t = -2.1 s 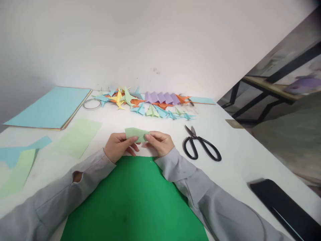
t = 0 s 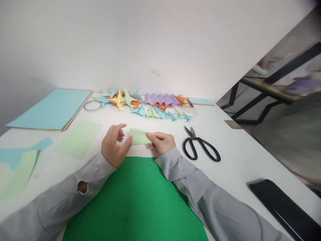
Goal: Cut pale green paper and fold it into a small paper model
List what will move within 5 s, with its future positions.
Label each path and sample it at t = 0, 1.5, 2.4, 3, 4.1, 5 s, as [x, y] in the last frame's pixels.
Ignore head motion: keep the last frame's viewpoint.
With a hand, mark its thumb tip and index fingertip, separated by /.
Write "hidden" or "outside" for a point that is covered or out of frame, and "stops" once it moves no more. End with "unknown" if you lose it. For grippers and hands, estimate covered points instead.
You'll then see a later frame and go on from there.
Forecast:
small folded pale green paper: [139, 137] [141, 145] [135, 157] [133, 158] [139, 148] [141, 141]
left hand: [132, 136]/[130, 128] [139, 139]/[136, 145] [142, 146]/[138, 145] [142, 143]/[137, 145] [138, 138]/[133, 142] [137, 134]/[131, 140]
right hand: [146, 133]/[146, 136] [143, 137]/[144, 140] [136, 151]/[143, 152] [133, 153]/[142, 155] [140, 141]/[142, 145] [136, 148]/[139, 147]

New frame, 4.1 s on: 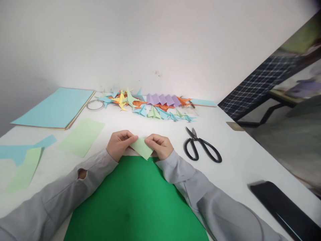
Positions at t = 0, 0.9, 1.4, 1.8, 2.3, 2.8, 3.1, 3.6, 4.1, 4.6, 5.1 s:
small folded pale green paper: [141, 147] [143, 140] [145, 140] [145, 140] [145, 139] [146, 137] [146, 135] [144, 140] [144, 141] [142, 141] [143, 157]
left hand: [140, 137]/[135, 141] [139, 133]/[134, 139] [146, 142]/[136, 146] [142, 136]/[137, 145] [145, 144]/[137, 153] [145, 143]/[133, 152] [144, 139]/[133, 148] [146, 142]/[139, 149] [141, 135]/[140, 150] [140, 135]/[139, 144] [146, 146]/[142, 155]
right hand: [142, 140]/[144, 144] [138, 147]/[141, 147] [140, 145]/[139, 146] [140, 144]/[147, 151] [141, 144]/[153, 156] [143, 140]/[144, 153] [144, 138]/[145, 152] [141, 145]/[144, 153] [140, 145]/[145, 151] [142, 145]/[148, 155] [143, 147]/[148, 153]

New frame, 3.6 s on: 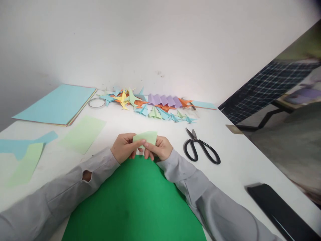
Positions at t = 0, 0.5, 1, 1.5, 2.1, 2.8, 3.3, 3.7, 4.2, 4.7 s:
small folded pale green paper: [145, 139] [145, 140] [143, 140] [144, 156] [146, 153] [145, 149] [143, 142] [145, 135] [146, 136] [147, 138]
left hand: [147, 141]/[140, 148] [143, 134]/[141, 149] [141, 134]/[140, 143] [148, 145]/[143, 154] [146, 143]/[143, 153] [143, 136]/[139, 150] [139, 131]/[136, 143] [140, 129]/[139, 143] [140, 133]/[138, 140] [142, 139]/[142, 138]
right hand: [143, 143]/[145, 152] [142, 143]/[146, 150] [144, 143]/[149, 153] [144, 145]/[149, 151] [150, 135]/[150, 150] [149, 135]/[155, 152] [154, 132]/[154, 149] [147, 139]/[150, 150] [146, 141]/[155, 152] [144, 140]/[144, 136]

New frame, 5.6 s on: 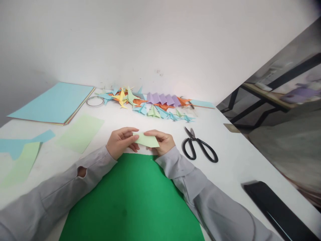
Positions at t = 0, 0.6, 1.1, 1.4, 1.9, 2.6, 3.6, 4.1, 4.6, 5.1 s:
small folded pale green paper: [147, 141] [144, 138] [143, 137] [142, 134] [144, 131] [140, 137] [138, 144] [137, 146] [138, 149] [139, 151]
left hand: [141, 136]/[139, 131] [142, 137]/[138, 133] [145, 141]/[139, 133] [142, 136]/[136, 131] [138, 133]/[134, 132] [139, 136]/[133, 143] [139, 136]/[137, 136] [136, 135]/[136, 138] [137, 138]/[138, 142] [137, 139]/[137, 144]
right hand: [145, 140]/[145, 133] [143, 136]/[144, 138] [140, 142]/[143, 141] [144, 137]/[144, 139] [146, 135]/[143, 136] [140, 145]/[137, 129] [143, 137]/[140, 135] [143, 141]/[139, 135] [143, 144]/[139, 138] [144, 144]/[139, 137]

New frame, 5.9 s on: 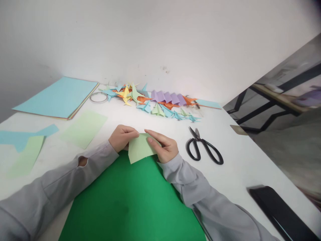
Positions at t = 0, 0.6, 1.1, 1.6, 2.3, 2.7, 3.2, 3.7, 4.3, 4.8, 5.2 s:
left hand: [140, 135]/[139, 139] [140, 135]/[139, 139] [140, 135]/[140, 138] [141, 135]/[141, 139] [144, 135]/[143, 138] [144, 136]/[143, 138] [145, 133]/[140, 140] [145, 135]/[140, 140] [144, 134]/[141, 140] [146, 140]/[142, 140] [146, 141]/[142, 142]
right hand: [148, 139]/[144, 131] [147, 142]/[141, 136] [144, 142]/[142, 136] [143, 143]/[144, 138] [143, 140]/[145, 144] [140, 143]/[148, 147] [140, 143]/[146, 146] [140, 143]/[146, 145] [140, 143]/[146, 146] [140, 144]/[146, 146] [141, 145]/[148, 148]

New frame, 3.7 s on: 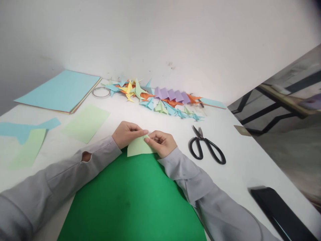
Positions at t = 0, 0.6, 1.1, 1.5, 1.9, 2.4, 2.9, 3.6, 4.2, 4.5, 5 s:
small folded pale green paper: [141, 145] [141, 145] [141, 146] [140, 147] [140, 147] [140, 144] [142, 151] [143, 151] [141, 152] [143, 146] [147, 142]
left hand: [148, 131]/[143, 136] [147, 131]/[144, 136] [149, 136]/[144, 137] [149, 138]/[145, 139] [150, 138]/[144, 138] [148, 131]/[140, 133] [151, 140]/[143, 140] [154, 141]/[144, 143] [149, 138]/[146, 141] [145, 126]/[145, 133] [147, 132]/[149, 128]
right hand: [143, 139]/[148, 142] [143, 140]/[148, 142] [143, 140]/[148, 143] [144, 141]/[150, 144] [143, 140]/[152, 145] [147, 136]/[161, 145] [144, 141]/[155, 149] [140, 145]/[155, 150] [140, 144]/[152, 150] [146, 137]/[153, 147] [150, 132]/[149, 136]

